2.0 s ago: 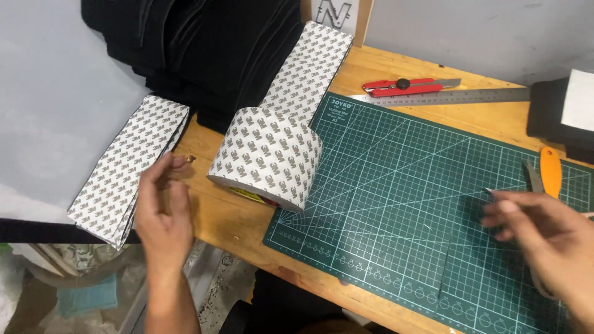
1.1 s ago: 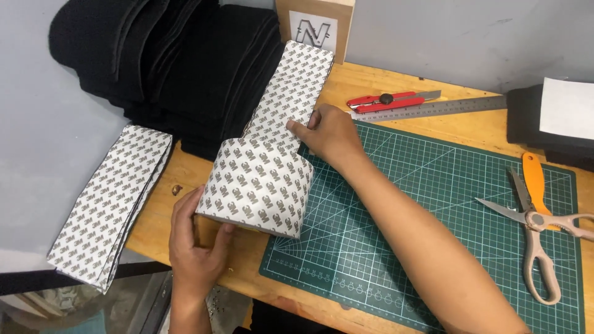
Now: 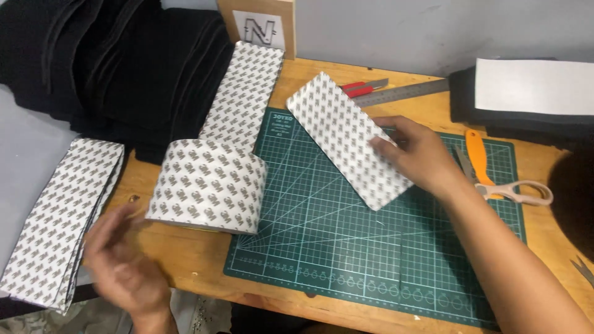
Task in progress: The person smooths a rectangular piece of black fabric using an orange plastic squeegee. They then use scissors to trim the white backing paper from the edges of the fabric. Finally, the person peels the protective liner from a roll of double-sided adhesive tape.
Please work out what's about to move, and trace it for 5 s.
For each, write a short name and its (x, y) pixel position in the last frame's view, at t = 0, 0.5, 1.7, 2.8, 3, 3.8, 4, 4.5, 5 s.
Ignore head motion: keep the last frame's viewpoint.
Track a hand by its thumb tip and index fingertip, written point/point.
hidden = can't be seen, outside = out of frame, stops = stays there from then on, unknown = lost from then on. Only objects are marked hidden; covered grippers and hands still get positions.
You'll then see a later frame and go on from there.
black fabric piece with printed backing: (350, 141) (406, 177) (419, 161) (407, 154) (406, 157) (397, 160) (396, 158) (395, 155) (401, 161)
beige-handled scissors: (484, 191) (484, 191) (484, 191) (484, 191) (484, 191) (484, 191) (495, 185) (515, 172) (510, 172)
left hand: (125, 273)/(117, 220) (371, 212)/(351, 160) (344, 141)/(357, 139) (338, 144)/(329, 121) (340, 145)/(334, 126) (336, 141)/(329, 132) (337, 140)/(329, 130) (336, 140)/(329, 130) (348, 153)/(330, 128)
right hand: (373, 141)/(371, 124) (441, 181)/(430, 156) (497, 159)/(480, 158) (488, 177)/(496, 162) (483, 176)/(487, 171) (474, 217)/(485, 150) (496, 204)/(496, 157) (512, 183)/(515, 162) (506, 186)/(506, 155)

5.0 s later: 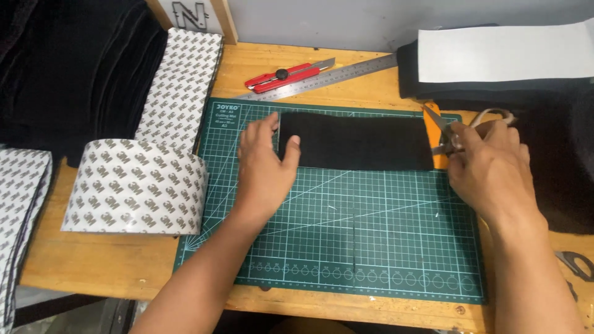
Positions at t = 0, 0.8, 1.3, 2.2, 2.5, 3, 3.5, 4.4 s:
roll of 3M double-sided tape: (136, 187) (136, 187) (122, 189) (104, 191) (93, 193) (106, 197) (105, 204) (102, 202)
left hand: (294, 138)/(275, 113) (166, 238)/(126, 211) (105, 223)/(68, 197) (119, 225)/(24, 195) (74, 223)/(8, 200) (25, 231)/(40, 204) (16, 227)/(7, 197) (28, 226)/(13, 199)
right hand: (454, 158)/(454, 127) (343, 187)/(343, 176) (210, 201)/(213, 206) (197, 203)/(196, 213) (201, 207)/(201, 217) (236, 223)/(238, 236) (298, 229)/(300, 241) (363, 229)/(370, 247)

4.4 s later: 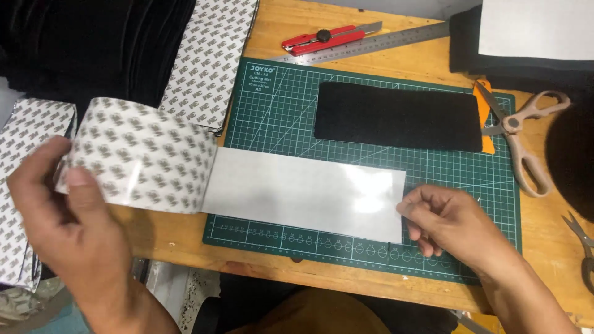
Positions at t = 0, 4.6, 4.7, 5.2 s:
left hand: (74, 172)/(54, 143) (106, 176)/(79, 157) (109, 177)/(80, 155) (123, 183)/(81, 152)
right hand: (400, 207)/(406, 226) (503, 222)/(523, 241) (505, 223)/(524, 244) (523, 219)/(531, 239)

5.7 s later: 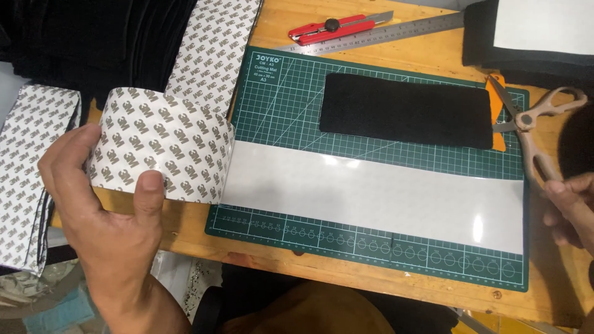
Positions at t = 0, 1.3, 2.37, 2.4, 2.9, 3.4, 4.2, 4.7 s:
roll of 3M double-sided tape: (162, 145) (183, 149) stops
black fabric piece with printed backing: (407, 110) (409, 92) (401, 102) (399, 105) (362, 114) (360, 98) stops
left hand: (153, 173)/(95, 130) (169, 169)/(118, 132) (475, 99)/(476, 85) (471, 98)/(471, 89) (469, 100)/(482, 83) (454, 96)/(478, 83) (466, 98)/(482, 89) (479, 103)/(480, 95)
right hand: (549, 181)/(555, 194) (483, 114)/(477, 98) (489, 101)/(523, 74) (488, 103)/(520, 73) (478, 106)/(494, 87) (492, 103)/(502, 77) (490, 104)/(500, 79) (485, 107)/(500, 80)

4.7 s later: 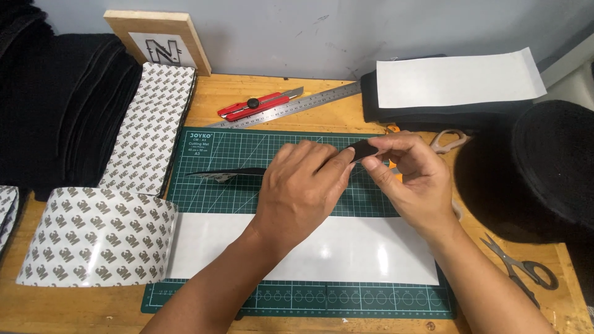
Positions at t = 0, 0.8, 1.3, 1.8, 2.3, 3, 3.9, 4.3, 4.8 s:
black fabric piece with printed backing: (265, 172) (267, 171) (266, 172) (267, 172) (268, 172) (271, 172) (278, 167) (276, 172) (275, 172)
right hand: (369, 162)/(374, 141) (368, 161)/(372, 139) (367, 162)/(372, 141) (369, 161)/(372, 140) (370, 162)/(372, 140) (364, 165)/(369, 140) (365, 160)/(361, 139) stops

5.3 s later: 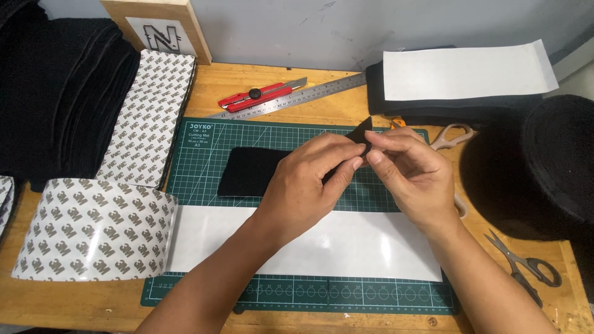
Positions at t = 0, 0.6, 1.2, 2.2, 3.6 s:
right hand: (369, 154)/(368, 133) (373, 153)/(369, 136) (374, 152)/(367, 137) (369, 156)/(364, 143) (370, 159)/(367, 145)

